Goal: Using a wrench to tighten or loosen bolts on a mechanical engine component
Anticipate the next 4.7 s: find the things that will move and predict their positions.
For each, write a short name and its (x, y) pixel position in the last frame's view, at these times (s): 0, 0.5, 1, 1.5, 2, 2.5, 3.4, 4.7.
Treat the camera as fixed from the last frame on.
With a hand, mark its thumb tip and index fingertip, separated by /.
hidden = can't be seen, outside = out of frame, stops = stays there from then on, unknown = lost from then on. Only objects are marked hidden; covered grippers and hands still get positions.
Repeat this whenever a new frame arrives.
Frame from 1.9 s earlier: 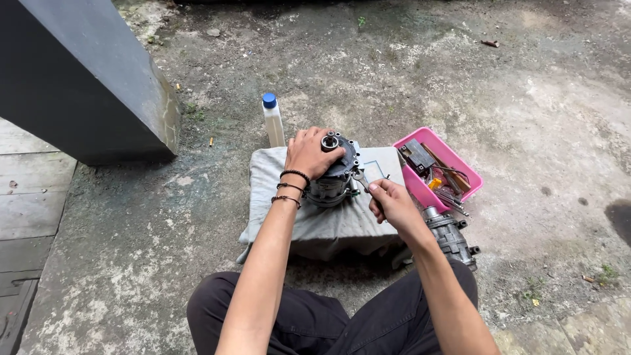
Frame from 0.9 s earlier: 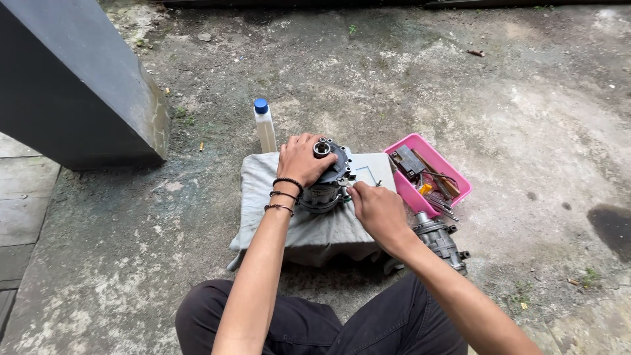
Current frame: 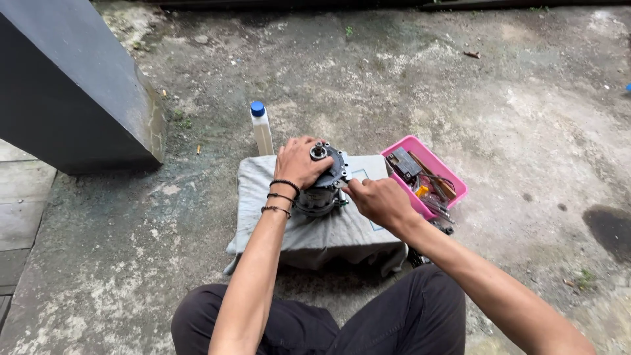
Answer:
silver open-ended wrench: (347, 186) (359, 164) (349, 206) (351, 187) (361, 165) (352, 206) (355, 175) (326, 205)
right hand: (350, 189)/(361, 191) (362, 170)/(366, 175) (344, 197)/(340, 202) (355, 188)/(352, 193) (367, 164)/(363, 168) (346, 198)/(344, 199) (362, 176)/(358, 184) (327, 190)/(322, 196)

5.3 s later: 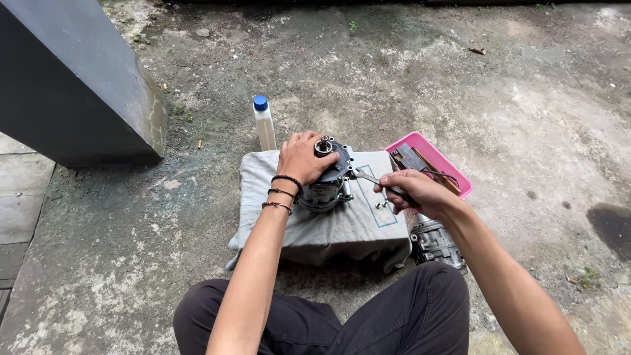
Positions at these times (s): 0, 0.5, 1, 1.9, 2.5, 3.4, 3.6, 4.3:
silver open-ended wrench: (380, 183) (339, 201) (317, 193) (388, 161) (327, 196) (372, 191) (336, 201) (316, 190)
right hand: (382, 180)/(379, 189) (339, 192)/(336, 194) (321, 186)/(317, 187) (392, 160)/(387, 165) (329, 191)/(325, 191) (373, 190)/(367, 186) (338, 201)/(336, 199) (315, 186)/(315, 188)

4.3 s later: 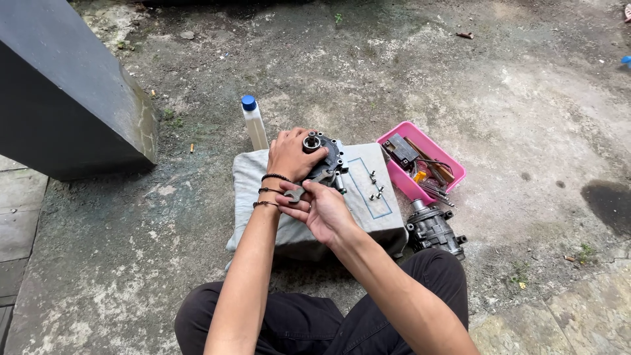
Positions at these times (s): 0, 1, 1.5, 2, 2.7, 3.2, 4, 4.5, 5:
silver open-ended wrench: (307, 186) (332, 230) (354, 183) (352, 179) (365, 155) (340, 183) (349, 172) (352, 175) (334, 180)
right hand: (306, 182)/(306, 184) (333, 231)/(315, 237) (358, 184)/(352, 189) (359, 184)/(357, 184) (372, 158)/(380, 164) (345, 191)/(348, 188) (360, 176)/(354, 173) (359, 180)/(362, 182) (341, 196)/(345, 180)

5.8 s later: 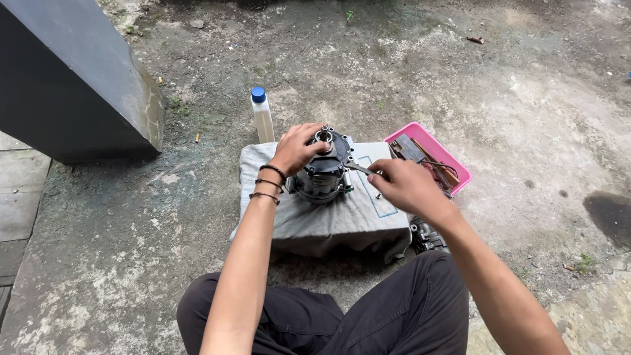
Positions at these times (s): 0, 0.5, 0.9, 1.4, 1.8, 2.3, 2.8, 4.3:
silver open-ended wrench: (367, 171) (347, 180) (358, 160) (365, 167) (351, 179) (353, 168) (367, 169) (365, 174)
left hand: (330, 144)/(326, 125) (310, 138)/(325, 130) (309, 138)/(325, 128) (316, 146)/(326, 130) (320, 150)/(324, 131) (321, 148)/(324, 130) (321, 149)/(324, 130) (337, 146)/(326, 126)
right hand: (371, 181)/(368, 179) (352, 192)/(354, 196) (371, 160)/(366, 161) (372, 175)/(368, 172) (359, 192)/(361, 191) (366, 180)/(371, 181) (377, 175)/(371, 173) (375, 183)/(371, 178)

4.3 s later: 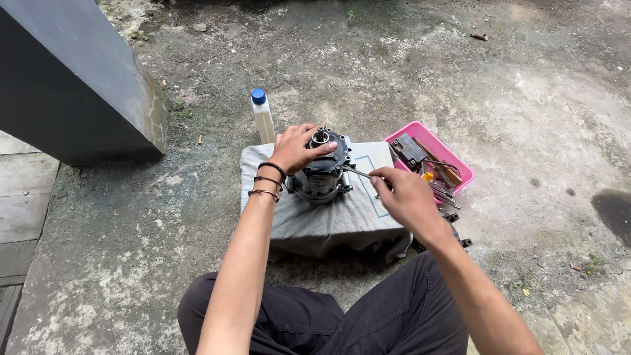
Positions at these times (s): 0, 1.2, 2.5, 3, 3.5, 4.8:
silver open-ended wrench: (363, 175) (366, 167) (364, 169) (353, 181) (349, 167) (346, 175)
right hand: (372, 183)/(368, 179) (375, 174)/(372, 170) (375, 179)/(372, 175) (362, 193)/(358, 180) (354, 172)/(361, 177) (359, 198)/(348, 176)

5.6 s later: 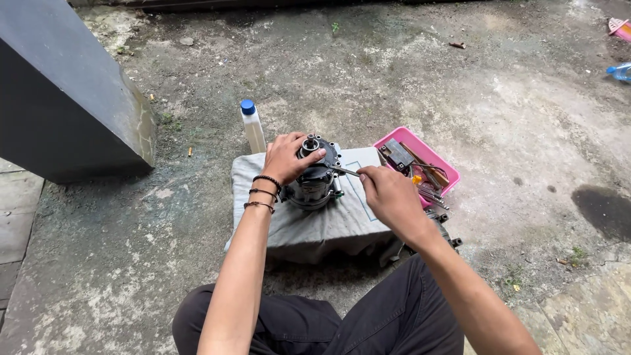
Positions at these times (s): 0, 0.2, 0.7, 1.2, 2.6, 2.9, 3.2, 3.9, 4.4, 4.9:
silver open-ended wrench: (350, 173) (343, 182) (334, 184) (351, 158) (334, 183) (351, 172) (352, 171) (338, 187) (349, 177) (350, 181)
right hand: (362, 179)/(358, 176) (351, 189)/(348, 184) (336, 205)/(336, 187) (367, 163)/(355, 154) (338, 204)/(338, 185) (372, 179)/(361, 172) (366, 173)/(361, 170) (342, 198)/(342, 190) (366, 183)/(359, 178) (360, 187)/(357, 183)

